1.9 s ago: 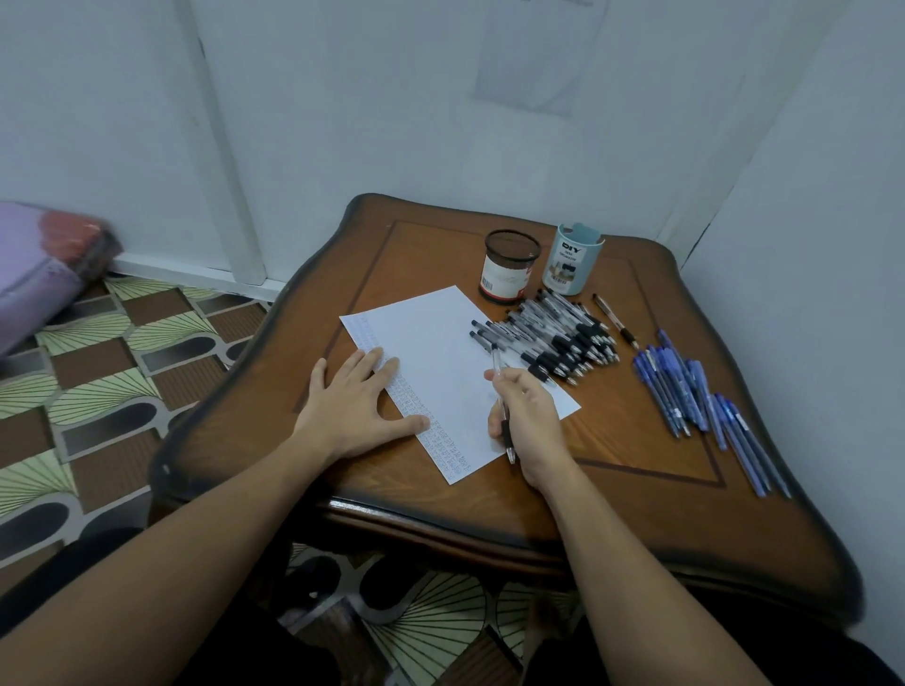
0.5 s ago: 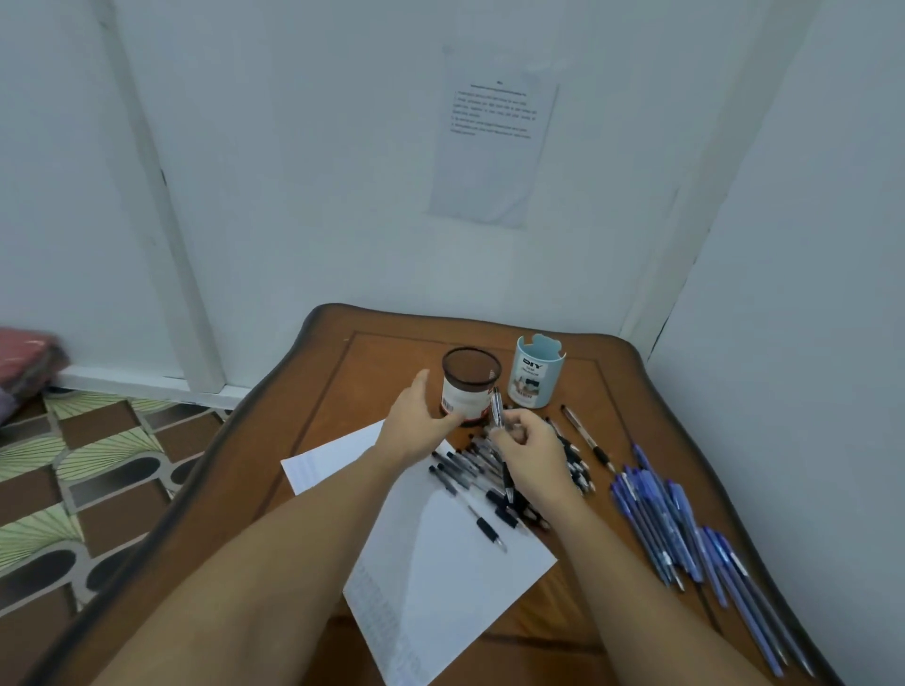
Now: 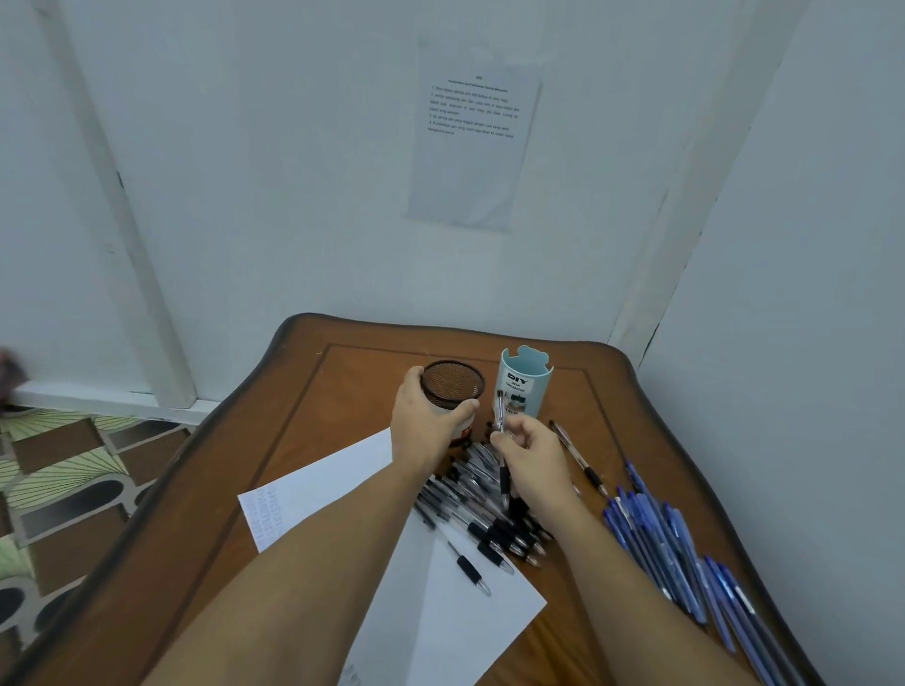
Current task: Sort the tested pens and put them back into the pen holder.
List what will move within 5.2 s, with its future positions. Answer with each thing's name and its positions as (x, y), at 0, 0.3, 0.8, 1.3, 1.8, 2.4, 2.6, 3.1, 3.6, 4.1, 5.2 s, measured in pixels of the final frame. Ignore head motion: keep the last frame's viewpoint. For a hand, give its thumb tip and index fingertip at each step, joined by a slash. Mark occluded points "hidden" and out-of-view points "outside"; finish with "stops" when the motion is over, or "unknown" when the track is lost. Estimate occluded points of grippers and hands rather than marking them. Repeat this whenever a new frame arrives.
black mesh pen holder: (451, 396) (454, 397) (420, 410) (355, 512) (360, 514) (362, 515) (365, 515) (368, 518) (368, 517) (372, 518) (370, 537)
black pen: (503, 453) (507, 453) (499, 403) (371, 443) (334, 519) (334, 519) (334, 519) (334, 519) (334, 519) (334, 519) hidden
bunch of black pens: (470, 519) (470, 519) (470, 519) (470, 519) (470, 519) (459, 517) (462, 519) (452, 519) (453, 511) (467, 397) (377, 468)
left hand: (477, 400)/(434, 372) (480, 407)/(438, 371) (444, 423)/(403, 373) (374, 539)/(327, 461) (367, 543)/(311, 469) (366, 546)/(311, 471) (368, 545)/(315, 472) (370, 546)/(316, 472) (368, 547)/(315, 475) (365, 549)/(323, 481) (362, 547)/(327, 484)
right hand: (496, 430)/(492, 421) (500, 431)/(498, 421) (494, 392)/(499, 382) (363, 422)/(373, 421) (423, 447)/(423, 447) (437, 545)/(466, 454) (437, 549)/(467, 467) (435, 541)/(451, 518) (451, 535)/(450, 506) (434, 395)/(447, 382) (344, 475)/(364, 449)

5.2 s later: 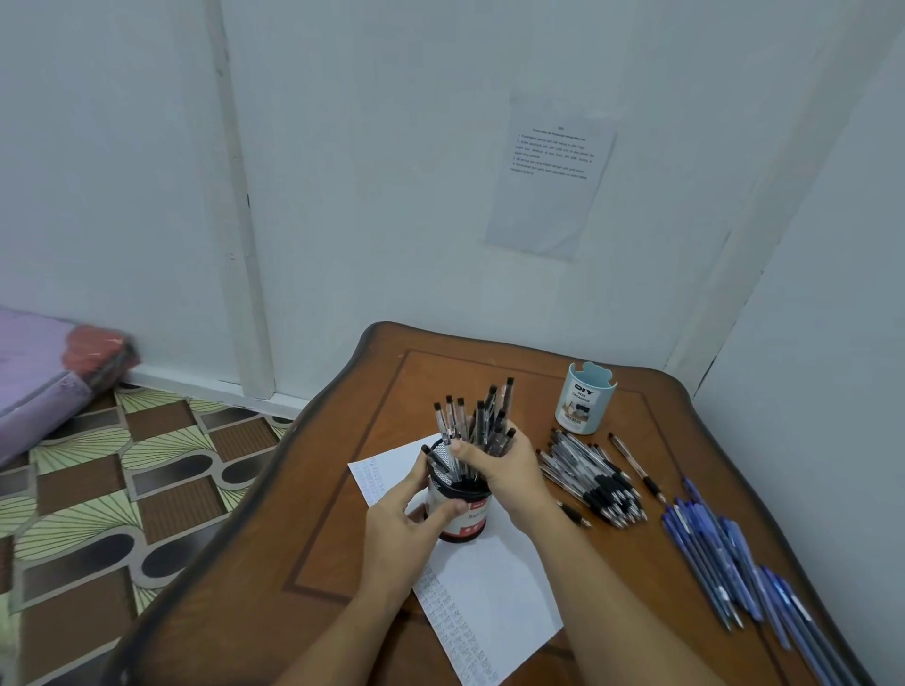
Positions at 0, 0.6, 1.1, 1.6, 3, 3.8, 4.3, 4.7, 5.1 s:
bunch of black pens: (477, 441) (474, 441) (464, 447) (462, 459) stops
bunch of black pens: (593, 478) (593, 478) (593, 478) (593, 478) (585, 476) (561, 388) (528, 381) (509, 404) (503, 406)
right hand: (448, 445)/(462, 429) (466, 437)/(462, 417) (448, 432)/(453, 415) (531, 440)/(545, 429) (554, 483)/(567, 473) (525, 391)/(536, 378) (498, 389)/(511, 378) (481, 406)/(493, 397) (476, 412)/(488, 403)

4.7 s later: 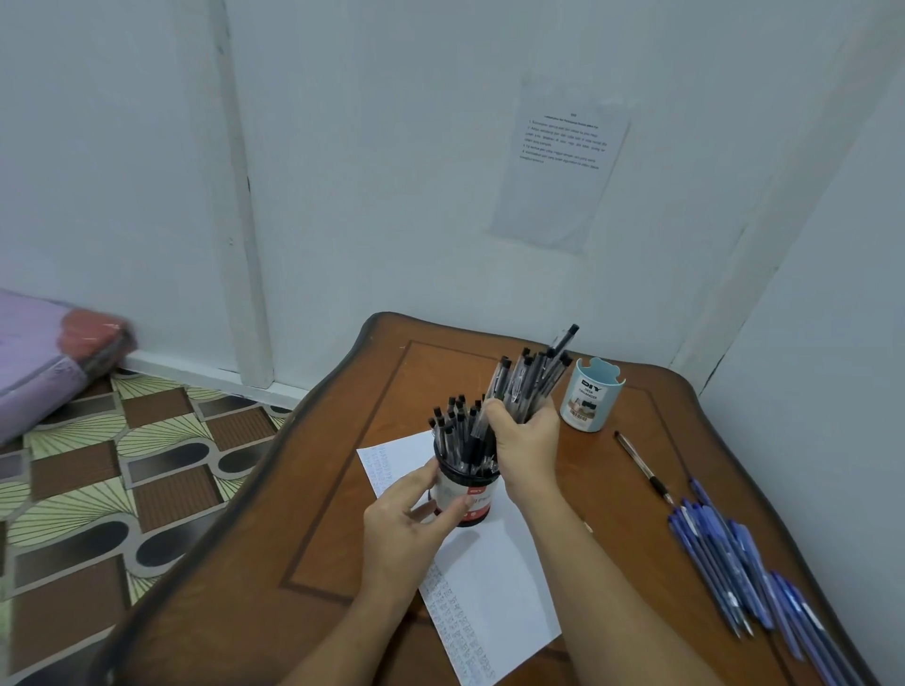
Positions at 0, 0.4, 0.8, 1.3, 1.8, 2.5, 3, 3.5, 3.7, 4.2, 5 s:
black mesh pen holder: (465, 488) (465, 487) (472, 508) (475, 515) stops
bunch of black pens: (520, 400) (514, 403) (519, 422) (515, 441) (508, 445) (507, 443) (502, 449) (502, 451) (502, 459) stops
left hand: (465, 502)/(444, 454) (467, 504)/(447, 455) (487, 514)/(463, 460) (495, 526)/(460, 466) stops
right hand: (487, 401)/(500, 392) (481, 407)/(495, 398) (482, 429)/(496, 414) (467, 455)/(484, 429) (489, 450)/(516, 389) (481, 423)/(516, 367) (474, 478)/(475, 405) (474, 480)/(469, 414) (480, 415)/(506, 350) (531, 455)/(520, 390) (455, 517)/(478, 449)

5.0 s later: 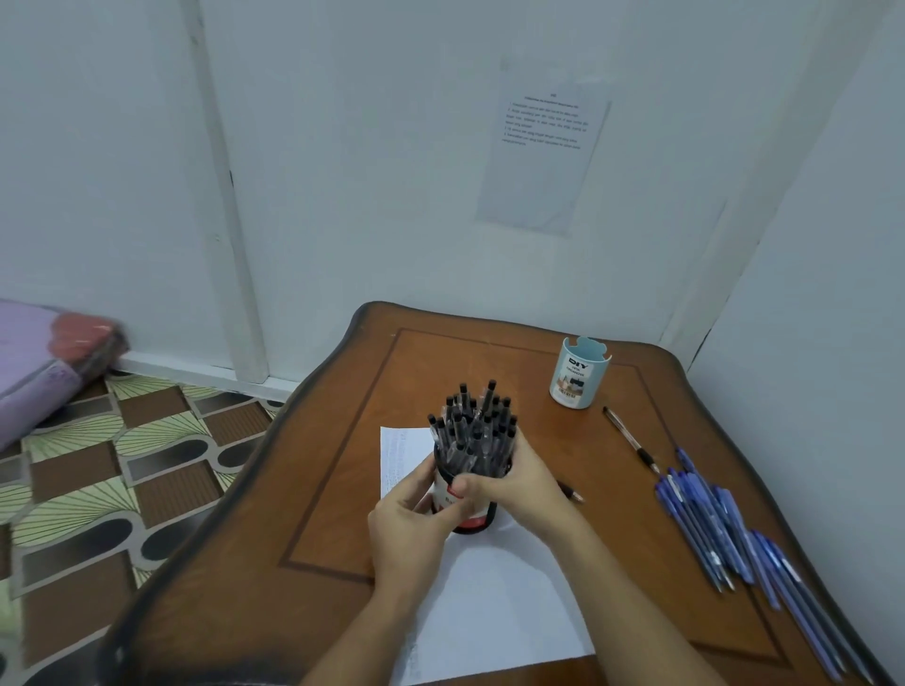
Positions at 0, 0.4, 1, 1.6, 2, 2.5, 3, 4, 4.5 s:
black pen: (566, 489) hidden hidden hidden hidden hidden hidden hidden (534, 464)
left hand: (481, 502)/(450, 450) (478, 511)/(449, 452) (474, 502)/(448, 448) (495, 522)/(468, 451) (491, 521)/(466, 450) (494, 527)/(464, 458) (494, 529)/(463, 455) (494, 530)/(467, 457) (493, 521)/(460, 449)
right hand: (444, 491)/(466, 427) (488, 482)/(466, 436) (469, 473)/(467, 395) (474, 494)/(470, 408) (459, 468)/(488, 396) (478, 447)/(490, 379) (495, 434)/(476, 368) (472, 469)/(477, 397) (537, 465)/(535, 441)

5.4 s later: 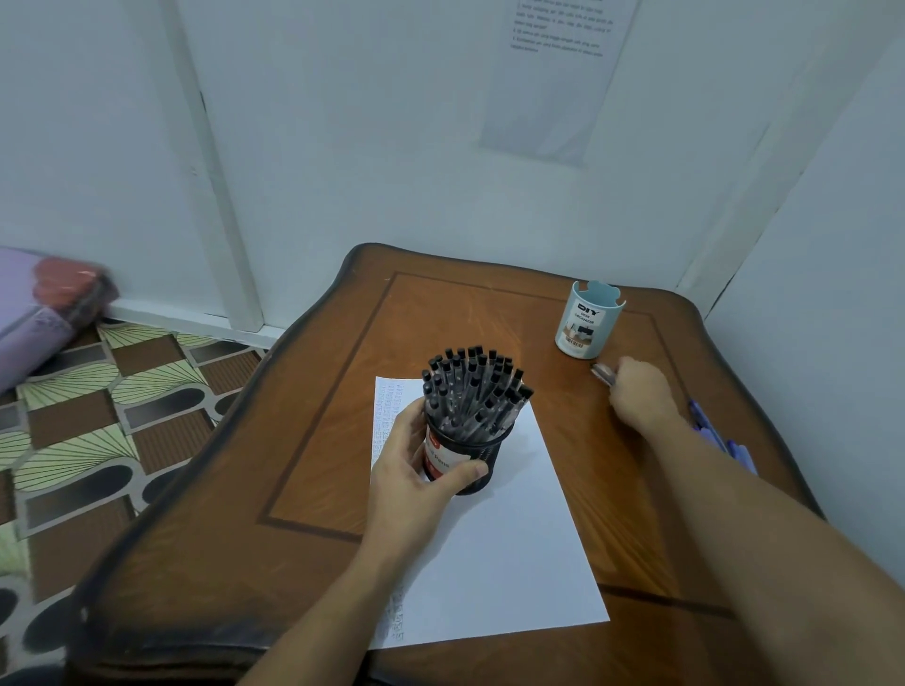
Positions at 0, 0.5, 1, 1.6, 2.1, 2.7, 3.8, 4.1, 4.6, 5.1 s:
black mesh pen holder: (461, 454) (459, 466) (461, 470) (458, 471) (458, 468) (475, 471) (578, 469) (513, 382) (494, 370) (490, 364)
black pen: (605, 376) (598, 359) (525, 367) (505, 399) hidden hidden hidden hidden hidden hidden
black pen: (611, 372) (617, 368) (547, 382) (517, 425) hidden hidden hidden hidden hidden hidden
left hand: (483, 469)/(446, 398) (482, 470)/(450, 399) (483, 472)/(449, 403) (482, 469)/(447, 401) (481, 471)/(447, 401) (491, 471)/(459, 403) (567, 485)/(541, 404) (520, 396)/(481, 333) (502, 387)/(467, 333) (498, 388)/(468, 335)
right hand: (618, 382)/(617, 380) (601, 347)/(592, 336) (521, 371)/(519, 357) (471, 431)/(466, 420) (478, 413)/(476, 399) (508, 446)/(516, 398) (573, 486)/(586, 421) (578, 491)/(587, 430) (579, 469)/(576, 433) (578, 326)/(645, 295)

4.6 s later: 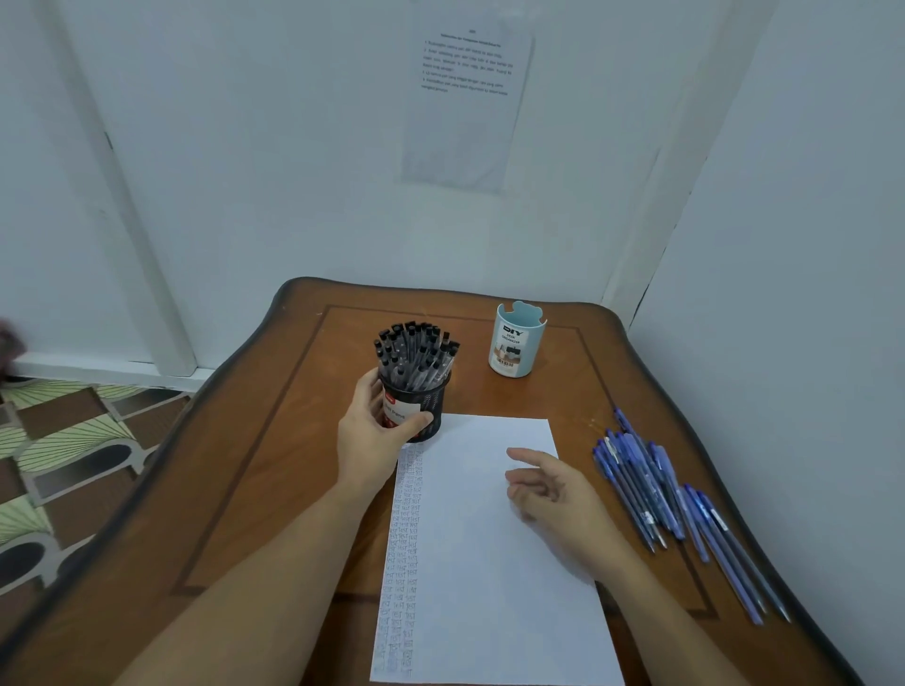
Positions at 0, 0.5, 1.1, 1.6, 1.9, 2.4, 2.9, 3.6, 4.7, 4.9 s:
light blue pen holder: (516, 339) (516, 339) (527, 356) (541, 420) (528, 451) (502, 496) (507, 535) stops
bunch of blue pens: (734, 553) (734, 553) (734, 553) (734, 553) (734, 553) (734, 553) (734, 553) (734, 553) (715, 557) (715, 558)
left hand: (430, 416)/(392, 366) (427, 418)/(392, 368) (425, 415)/(391, 368) (428, 417)/(393, 371) (428, 416)/(393, 371) (429, 417)/(389, 372) (448, 584)/(458, 486) (524, 613)/(491, 510) (517, 604)/(483, 505) (518, 605)/(484, 506)
right hand: (509, 490)/(504, 454) (503, 348)/(562, 313) (511, 352)/(541, 329) (521, 432)/(551, 389) (512, 468)/(538, 416) (480, 520)/(515, 452) (481, 566)/(519, 482) (561, 564)/(549, 488) (670, 549)/(687, 535) (686, 559)/(698, 554)

